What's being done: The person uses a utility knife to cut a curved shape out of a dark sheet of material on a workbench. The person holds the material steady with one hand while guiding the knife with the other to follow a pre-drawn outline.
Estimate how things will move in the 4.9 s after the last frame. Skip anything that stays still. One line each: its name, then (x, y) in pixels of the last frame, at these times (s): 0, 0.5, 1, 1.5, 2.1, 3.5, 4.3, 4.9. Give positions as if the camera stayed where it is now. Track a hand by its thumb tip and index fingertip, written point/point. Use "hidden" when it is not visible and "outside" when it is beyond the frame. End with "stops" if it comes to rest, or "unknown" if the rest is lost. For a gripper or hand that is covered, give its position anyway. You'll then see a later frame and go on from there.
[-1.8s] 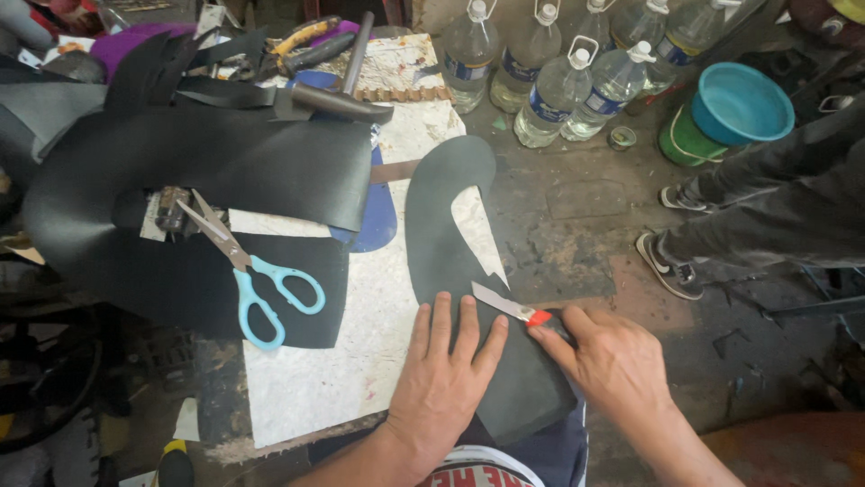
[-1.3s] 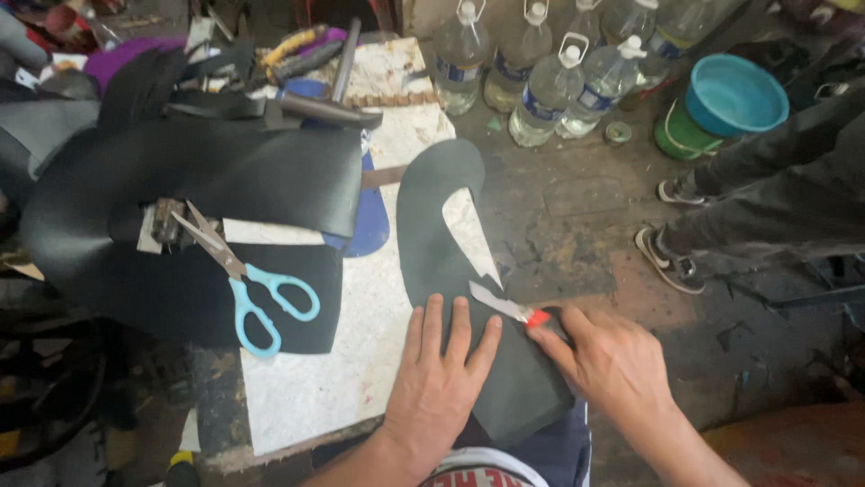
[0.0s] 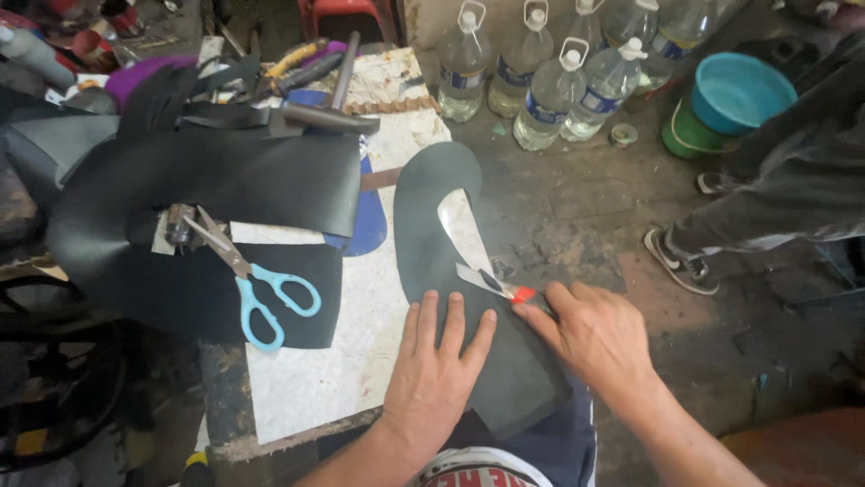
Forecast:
red and black utility knife: (522, 295) (539, 271) (522, 322) (534, 326) (538, 330) (523, 318) (505, 304) (507, 303)
curved dark grey leather piece: (441, 266) (447, 272) (436, 266) (465, 312) (448, 293) (421, 273) stops
left hand: (464, 344)/(491, 315) (455, 398)/(480, 312) (459, 351)/(484, 308) (433, 324)/(459, 296) (411, 191)/(407, 180) (451, 379)/(478, 317) (453, 347)/(479, 314) (453, 349)/(479, 315)
right hand: (519, 308)/(564, 318) (547, 288)/(574, 296) (523, 339)/(554, 340) (513, 362)/(536, 348) (518, 359)/(528, 362) (527, 332)/(555, 327) (506, 318)/(547, 326) (506, 315)/(545, 324)

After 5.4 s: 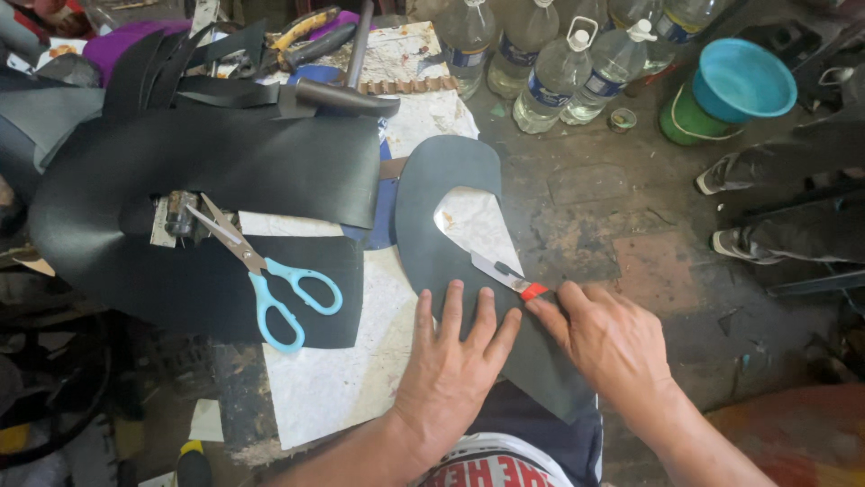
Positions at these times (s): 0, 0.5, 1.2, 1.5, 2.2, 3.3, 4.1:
red and black utility knife: (531, 291) (543, 298) (608, 310) (599, 328) (598, 325) (585, 295) (566, 322)
curved dark grey leather piece: (446, 262) (452, 262) (442, 256) (496, 311) (492, 325) (439, 258) (474, 259)
left hand: (488, 347)/(516, 311) (491, 347)/(516, 312) (512, 340)/(505, 279) (492, 292)/(513, 275) (509, 304)/(523, 289) (526, 343)/(521, 303) (525, 354)/(522, 308)
right hand: (531, 304)/(576, 320) (542, 313)/(583, 322) (571, 342)/(582, 332) (573, 346)/(578, 334) (562, 348)/(567, 333) (549, 329)/(557, 314) (572, 340)/(592, 337)

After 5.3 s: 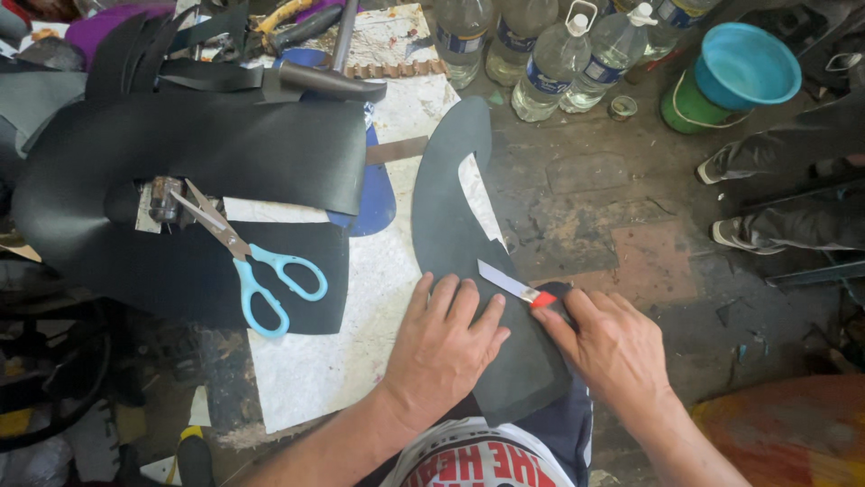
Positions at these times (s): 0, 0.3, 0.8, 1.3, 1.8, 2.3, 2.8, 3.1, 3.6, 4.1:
red and black utility knife: (541, 299) (539, 297) (536, 289) (542, 299) (541, 297) (537, 288) (536, 281) (543, 294) (537, 287) (529, 277)
right hand: (540, 313)/(581, 324) (539, 310)/(579, 319) (534, 301)/(568, 306) (543, 311)/(583, 323) (540, 309)/(581, 322) (536, 301)/(572, 307) (534, 293)/(574, 302) (541, 306)/(581, 314) (535, 298)/(575, 311) (527, 288)/(570, 301)

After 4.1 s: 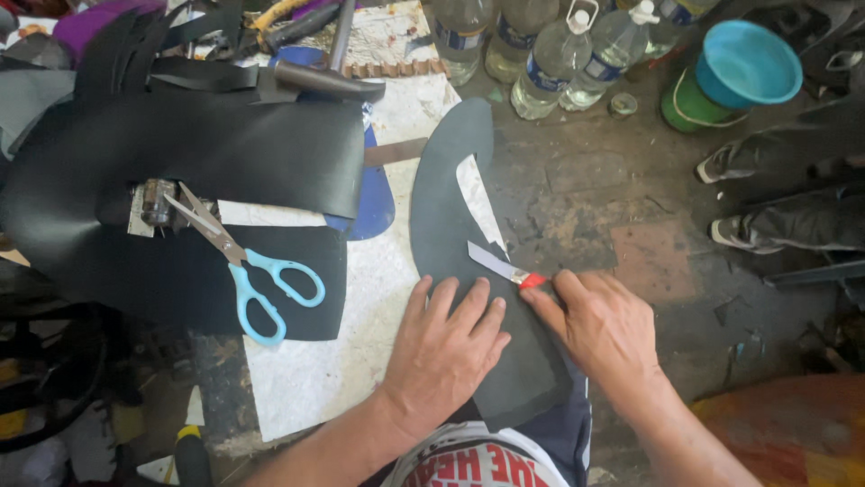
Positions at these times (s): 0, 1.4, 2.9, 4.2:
red and black utility knife: (530, 281) (537, 285) (535, 278) (566, 306)
curved dark grey leather piece: (451, 250) (456, 247) (457, 240) (493, 304)
left hand: (504, 335)/(497, 301) (504, 335)/(501, 299) (507, 330)/(502, 296) (476, 273)/(527, 247)
right hand: (528, 293)/(572, 306) (537, 298)/(574, 306) (532, 290)/(572, 302) (524, 334)/(534, 319)

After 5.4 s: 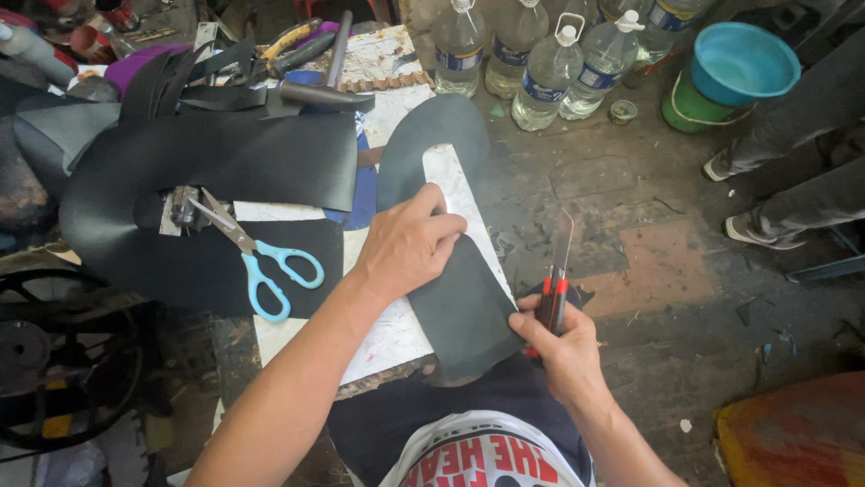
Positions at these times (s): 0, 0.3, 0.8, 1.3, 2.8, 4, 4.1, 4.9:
red and black utility knife: (556, 287) (557, 302) (559, 301) (567, 299) (572, 364) (546, 279) (564, 234) (465, 113)
curved dark grey leather piece: (453, 271) (453, 273) (426, 224) (422, 212) (443, 273) (462, 257) (466, 257) (459, 243)
left hand: (452, 228)/(458, 234) (449, 229)/(459, 232) (487, 285)/(495, 277) (489, 274)/(483, 268) (433, 177)/(429, 170) (496, 353)/(484, 301) (497, 352)/(484, 302) (511, 346)/(494, 287)
right hand: (513, 316)/(519, 308) (510, 327)/(522, 315) (515, 315)/(519, 309) (517, 314)/(522, 314) (531, 398)/(541, 395) (542, 302)/(584, 306) (547, 250)/(580, 269) (463, 142)/(480, 128)

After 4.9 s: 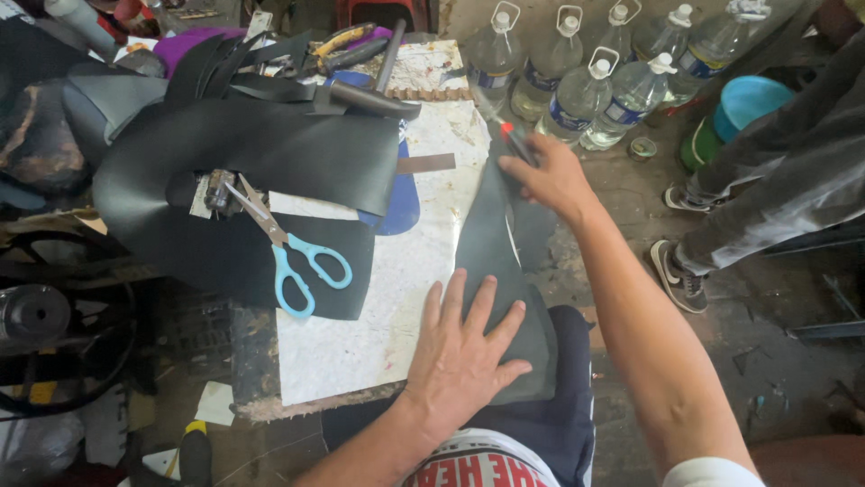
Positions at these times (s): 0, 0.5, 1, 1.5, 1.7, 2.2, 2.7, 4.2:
red and black utility knife: (507, 130) (562, 306) (559, 304) (556, 300) (550, 295) (558, 298) stops
right hand: (503, 158)/(518, 146) (563, 319)/(603, 324) (556, 316)/(596, 318) (550, 312)/(587, 311) (546, 308)/(588, 313) (554, 309)/(597, 314) (560, 312)/(602, 317) (555, 311)/(600, 310)

